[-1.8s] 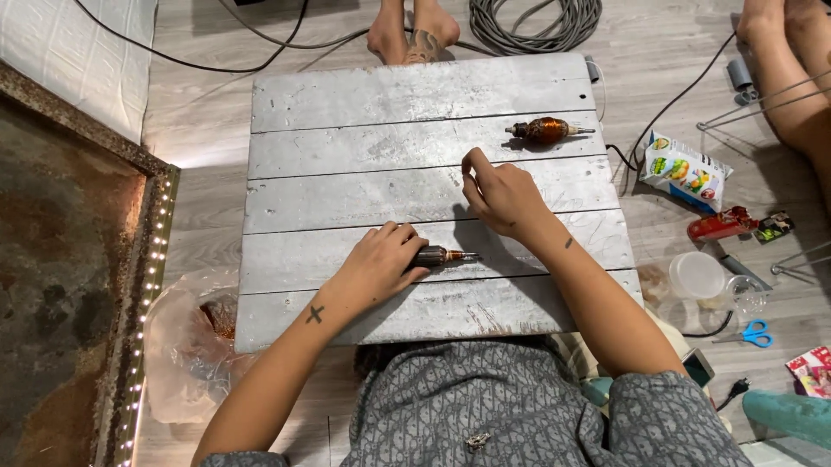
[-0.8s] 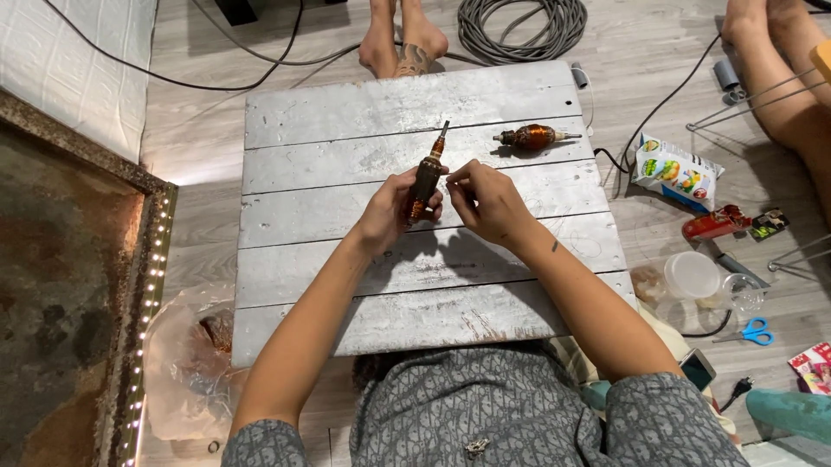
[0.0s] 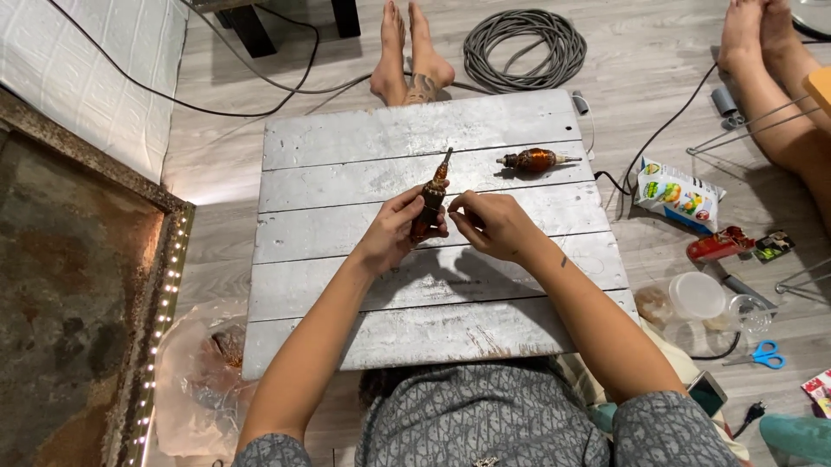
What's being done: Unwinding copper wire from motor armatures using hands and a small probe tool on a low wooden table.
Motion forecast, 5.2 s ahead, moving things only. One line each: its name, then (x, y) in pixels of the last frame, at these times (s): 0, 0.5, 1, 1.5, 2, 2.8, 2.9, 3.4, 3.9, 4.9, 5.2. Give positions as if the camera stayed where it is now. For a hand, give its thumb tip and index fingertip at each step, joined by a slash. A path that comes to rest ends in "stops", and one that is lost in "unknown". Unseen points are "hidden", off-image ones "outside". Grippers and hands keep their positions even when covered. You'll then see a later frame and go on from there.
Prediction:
slim motor armature with dark core: (431, 205) (433, 205) (438, 220) (450, 247) (458, 258) (432, 205) (430, 203) (427, 197) (443, 234) (440, 250) (429, 212)
left hand: (421, 194)/(444, 189) (420, 196)/(442, 188) (431, 208)/(452, 201) (445, 239)/(456, 243) (459, 256)/(467, 258) (432, 198)/(440, 200) (430, 196)/(437, 198) (422, 191)/(430, 197) (438, 231)/(443, 233) (438, 251)/(434, 251) (430, 218)/(433, 216)
right hand: (457, 213)/(454, 210) (460, 212)/(454, 208) (462, 216)/(460, 217) (471, 222)/(470, 219) (469, 235)/(471, 232) (449, 221)/(444, 209) (450, 220)/(444, 210) (450, 219)/(443, 214) (463, 222)/(461, 230) (445, 237)/(456, 238) (439, 222)/(436, 218)

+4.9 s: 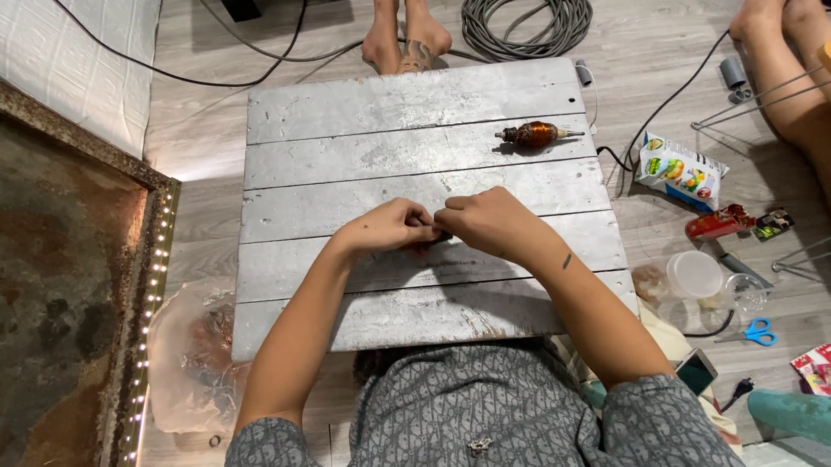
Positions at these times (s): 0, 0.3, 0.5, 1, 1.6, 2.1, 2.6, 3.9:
slim motor armature with dark core: (438, 233) (426, 193) (422, 180) (409, 180) (410, 176) (389, 159) (361, 145) (435, 211)
left hand: (435, 234)/(432, 234) (427, 200)/(430, 198) (421, 183)/(427, 182) (406, 176)/(412, 179) (407, 176)/(415, 176) (380, 151)/(391, 151) (350, 137)/(364, 136) (429, 212)/(440, 204)
right hand: (443, 220)/(454, 221) (436, 204)/(433, 200) (434, 203)/(431, 195) (436, 202)/(431, 199) (444, 188)/(459, 167) (478, 168)/(493, 195) (531, 148)/(540, 166) (458, 206)/(458, 215)

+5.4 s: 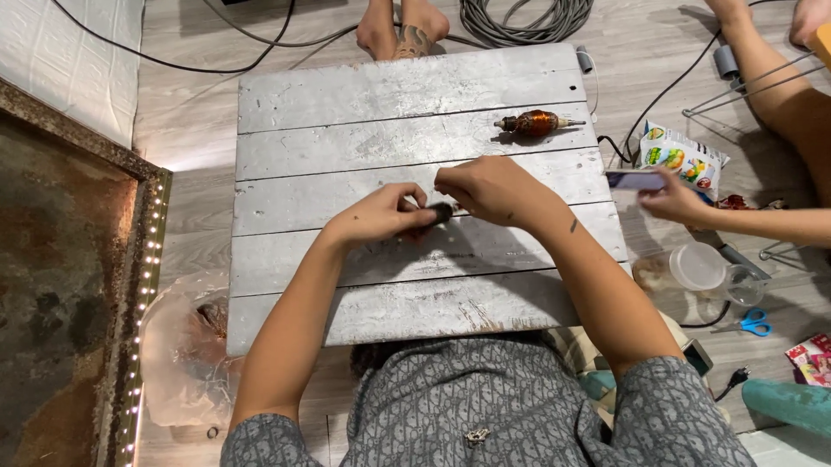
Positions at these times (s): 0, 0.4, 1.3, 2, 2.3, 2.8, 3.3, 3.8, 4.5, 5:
slim motor armature with dark core: (436, 214) (414, 170) (434, 236) (403, 159) (421, 208) (419, 193) (417, 193) (419, 201) (400, 155) (421, 208)
left hand: (433, 218)/(422, 214) (414, 170)/(404, 167) (430, 237)/(424, 230) (400, 158)/(392, 157) (417, 210)/(414, 204) (418, 199)/(413, 194) (413, 194)/(409, 184) (411, 201)/(432, 186) (397, 161)/(405, 140) (414, 208)/(420, 190)
right hand: (450, 185)/(437, 185) (436, 193)/(407, 188) (451, 195)/(443, 200) (437, 189)/(421, 186) (448, 185)/(437, 186) (445, 205)/(430, 207) (448, 197)/(445, 212) (449, 209)/(444, 208) (433, 197)/(414, 196) (448, 183)/(437, 190)

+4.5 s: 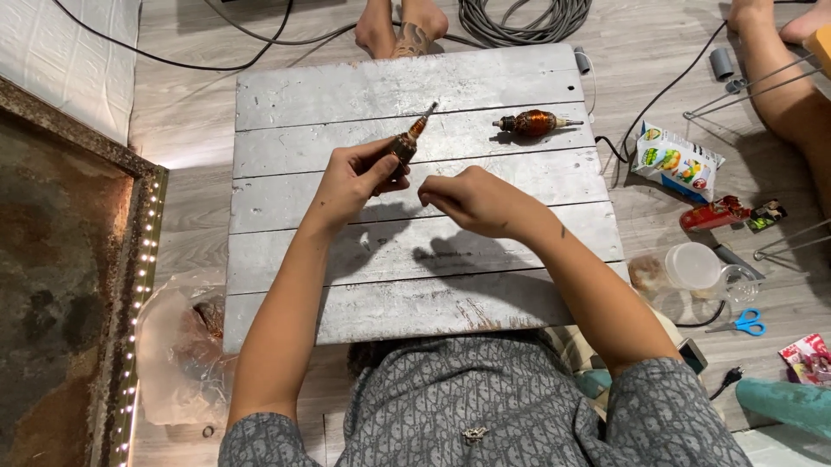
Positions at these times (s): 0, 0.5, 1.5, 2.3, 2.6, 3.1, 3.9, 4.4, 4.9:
slim motor armature with dark core: (399, 153) (420, 206) (402, 150) (328, 120) (324, 121) (325, 117) (259, 106) (173, 121) (189, 110)
left hand: (395, 159)/(403, 137) (412, 205)/(419, 188) (398, 153)/(406, 137) (311, 115)/(337, 107) (306, 116)/(336, 105) (307, 117)/(328, 94) (240, 108)/(256, 85) (158, 127)/(178, 108) (175, 116)/(187, 92)
right hand: (432, 195)/(413, 194) (447, 181)/(435, 188) (440, 178)/(429, 184) (446, 165)/(432, 158) (447, 145)/(433, 147) (506, 119)/(481, 88) (475, 140)/(485, 139) (544, 82)/(546, 94) (513, 120)/(517, 70)

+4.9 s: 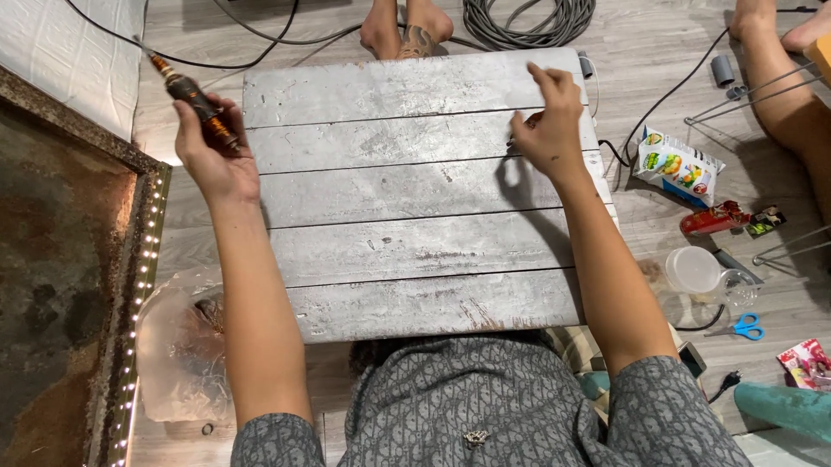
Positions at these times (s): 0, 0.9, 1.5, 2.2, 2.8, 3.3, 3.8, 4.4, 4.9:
slim motor armature with dark core: (195, 102) (387, 141) (430, 216) (394, 142) (417, 215) (422, 227) (411, 211) (423, 187) (407, 160)
left hand: (181, 108)/(192, 85) (380, 142)/(396, 120) (433, 221)/(424, 208) (389, 141)/(384, 137) (411, 213)/(417, 204) (424, 229)/(420, 219) (414, 215)/(420, 203) (420, 201)/(423, 177) (406, 175)/(403, 144)
right hand: (520, 120)/(525, 70) (428, 159)/(422, 165) (449, 174)/(445, 177) (419, 177)/(420, 189) (434, 196)/(426, 120) (430, 203)/(436, 204) (442, 171)/(430, 156) (455, 161)/(427, 135) (436, 178)/(444, 181)

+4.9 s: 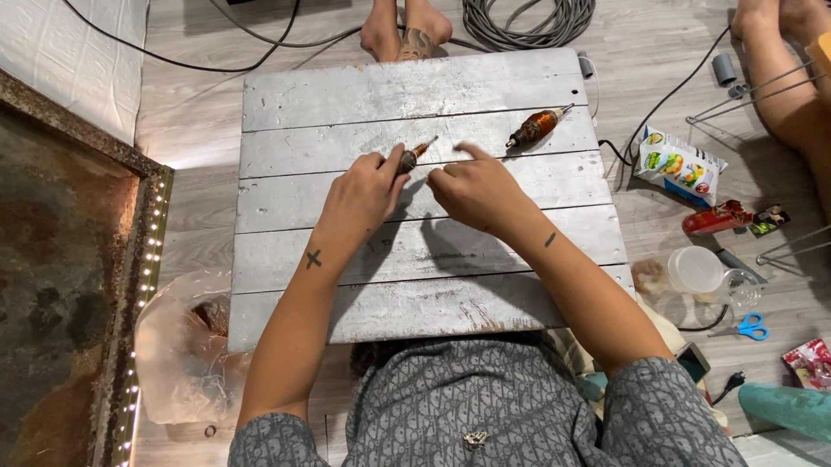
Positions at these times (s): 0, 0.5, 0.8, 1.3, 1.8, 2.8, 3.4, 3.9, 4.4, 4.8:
slim motor armature with dark core: (404, 163) (392, 144) (424, 195) (409, 189) (396, 150) (417, 164) (409, 162) (348, 128) (322, 119) (347, 126)
left hand: (402, 178)/(399, 148) (394, 151)/(397, 122) (417, 200)/(420, 182) (414, 198)/(416, 178) (404, 156)/(404, 138) (411, 164)/(417, 154) (423, 170)/(421, 153) (349, 124)/(368, 116) (322, 112)/(336, 107) (350, 122)/(364, 116)
right hand: (432, 180)/(440, 184) (428, 176)/(424, 181) (438, 183)/(432, 188) (427, 185)/(436, 188) (425, 168)/(417, 173) (435, 173)/(415, 152) (428, 170)/(416, 157) (450, 148)/(434, 113) (448, 136)/(445, 142) (441, 151)/(437, 152)

